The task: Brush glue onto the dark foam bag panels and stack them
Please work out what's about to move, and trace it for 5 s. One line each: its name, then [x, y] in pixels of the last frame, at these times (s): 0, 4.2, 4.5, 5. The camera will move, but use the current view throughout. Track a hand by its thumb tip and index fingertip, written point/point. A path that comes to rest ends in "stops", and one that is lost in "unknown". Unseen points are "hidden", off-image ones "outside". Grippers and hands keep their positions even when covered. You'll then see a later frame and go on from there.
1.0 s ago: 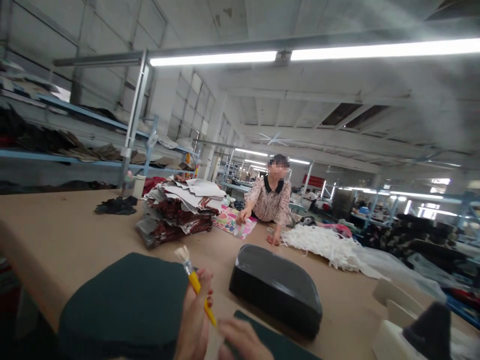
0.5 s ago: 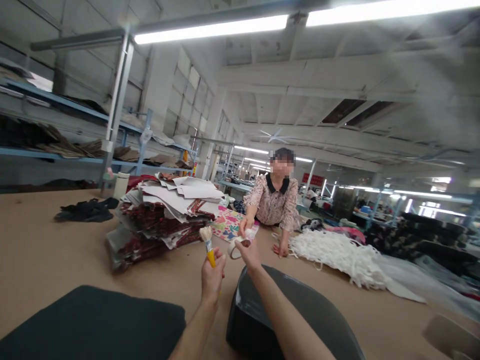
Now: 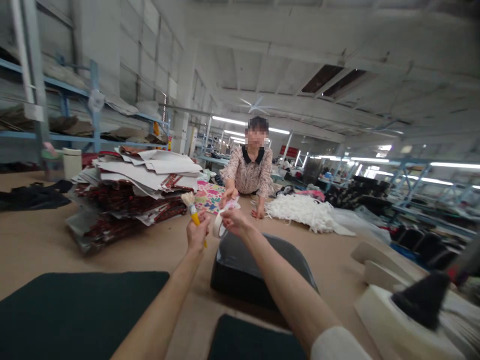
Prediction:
yellow-handled glue brush: [195, 216] outside outside outside
roll of masking tape: [220, 224] [176, 331] stops
dark green foam panel: [255, 341] outside outside outside
left hand: [213, 215]/[208, 211] outside outside outside

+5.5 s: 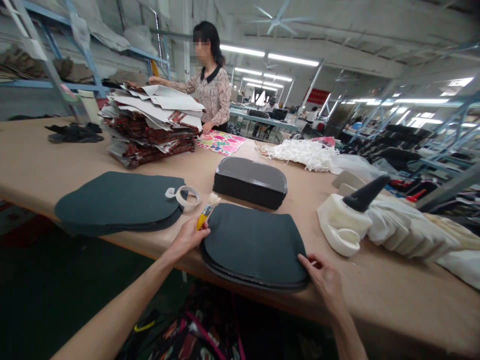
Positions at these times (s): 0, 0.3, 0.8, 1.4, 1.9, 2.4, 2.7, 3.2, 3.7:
left hand: [210, 229]/[207, 228] [207, 234]/[206, 232] [205, 237]/[205, 227] stops

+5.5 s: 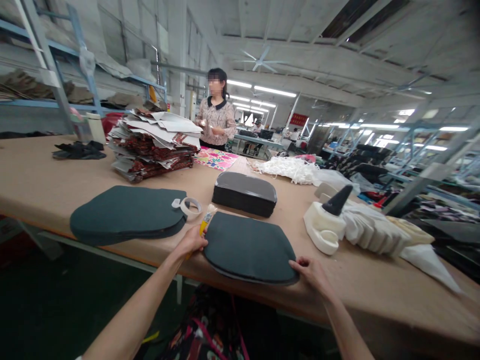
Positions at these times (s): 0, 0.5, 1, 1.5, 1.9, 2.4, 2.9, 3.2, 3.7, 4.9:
yellow-handled glue brush: [205, 225] [218, 234] [219, 232] [219, 234] [218, 233] [217, 237] [239, 224] [233, 223] [190, 205] [222, 239]
left hand: [209, 242]/[211, 232] [206, 243]/[216, 242] [217, 243]/[217, 242] [216, 245]/[219, 236] [214, 244]/[218, 232] [212, 248]/[216, 236] [229, 221]/[236, 216] [227, 219]/[232, 216] [198, 205]/[198, 206] [221, 241]/[228, 243]
right hand: [290, 262]/[297, 269] [291, 260]/[297, 267] [293, 258]/[298, 265] [292, 253]/[293, 248] [256, 267]/[258, 255] [246, 233]/[250, 222] [255, 237]/[259, 226] [270, 240]/[275, 233] [264, 249]/[266, 237] [270, 276]/[256, 263]

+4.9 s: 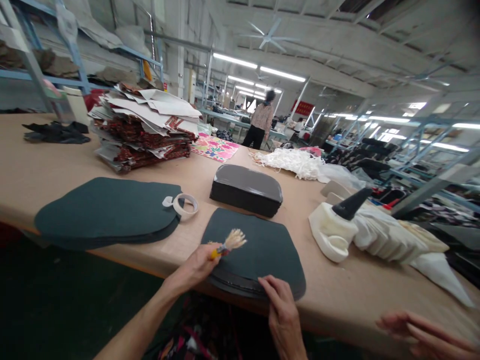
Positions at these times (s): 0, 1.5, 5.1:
yellow-handled glue brush: [220, 250] [227, 277] [137, 212]
left hand: [219, 254]/[226, 255] [213, 281]/[225, 287] [134, 212]/[147, 220]
right hand: [275, 297]/[260, 280] [270, 299]/[273, 276] [171, 192]/[174, 213]

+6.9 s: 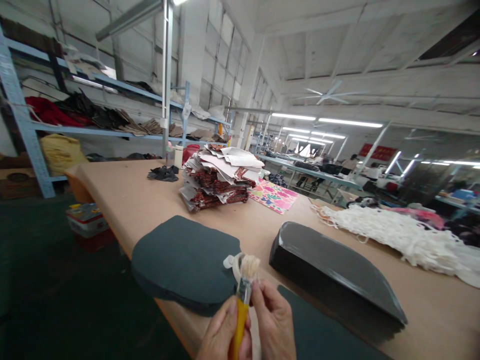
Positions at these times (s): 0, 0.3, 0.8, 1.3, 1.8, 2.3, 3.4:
yellow-handled glue brush: [243, 302] [234, 301] [241, 308] [240, 311] [235, 308] [240, 311] [233, 321]
left hand: [242, 304]/[250, 322] [231, 301]/[249, 325] [235, 306]/[254, 352] [231, 308]/[252, 353] [227, 305]/[247, 345] [238, 315]/[254, 349] [244, 325]/[242, 332]
right hand: [246, 287]/[242, 299] [268, 282]/[263, 307] [248, 290]/[243, 308] [243, 303]/[247, 325] [248, 299]/[251, 321] [245, 316]/[246, 332] [244, 356]/outside

